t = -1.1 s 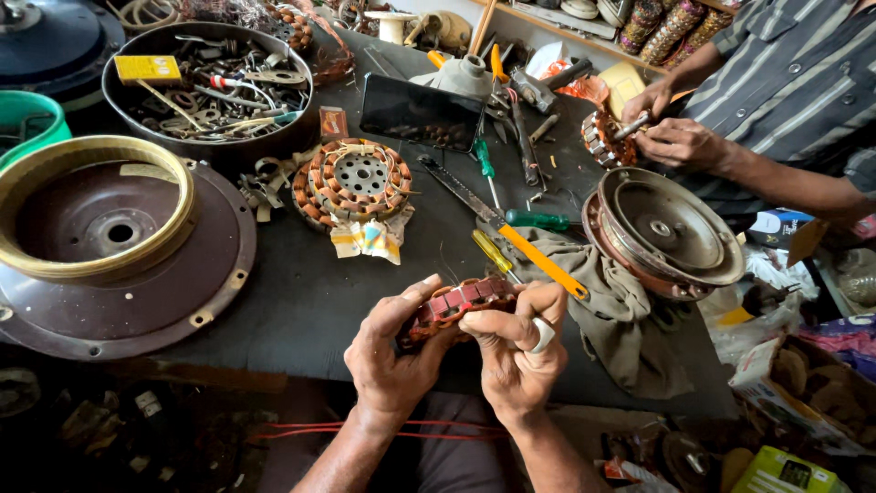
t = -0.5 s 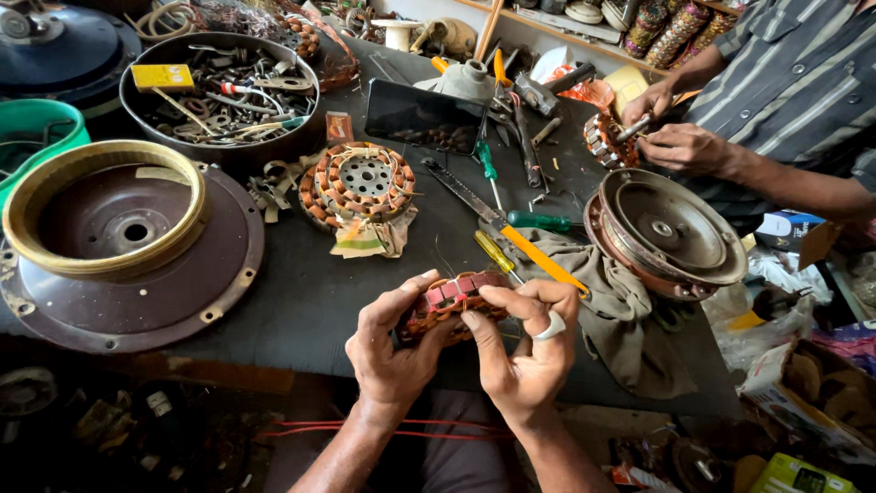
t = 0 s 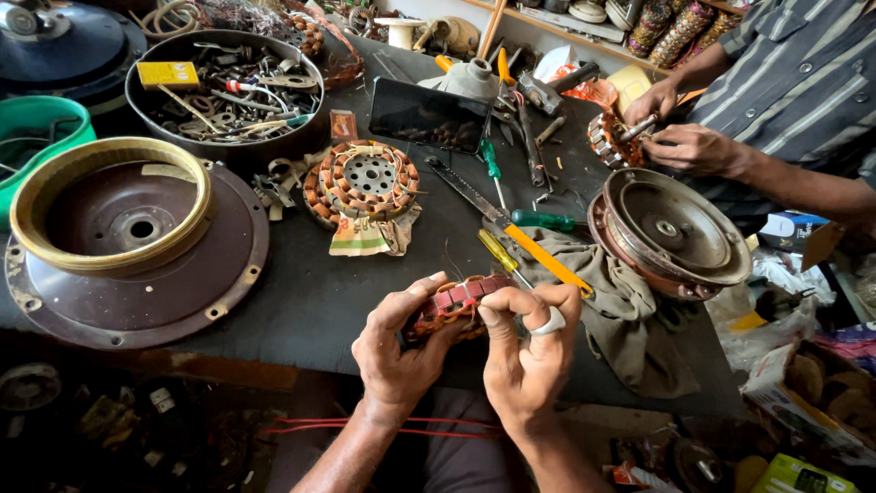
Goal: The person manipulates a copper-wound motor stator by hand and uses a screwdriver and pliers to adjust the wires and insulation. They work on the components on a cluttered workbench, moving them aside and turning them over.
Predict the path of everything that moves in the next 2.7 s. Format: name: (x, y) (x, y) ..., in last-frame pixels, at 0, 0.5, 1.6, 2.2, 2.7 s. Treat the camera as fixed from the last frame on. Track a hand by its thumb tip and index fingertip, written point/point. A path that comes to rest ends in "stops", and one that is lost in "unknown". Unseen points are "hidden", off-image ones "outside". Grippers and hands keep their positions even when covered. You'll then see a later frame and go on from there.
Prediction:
right hand: (482, 302)/(493, 301) (476, 322)/(488, 316) (487, 314)/(497, 311) (476, 326)/(493, 313) (472, 313)/(486, 306)

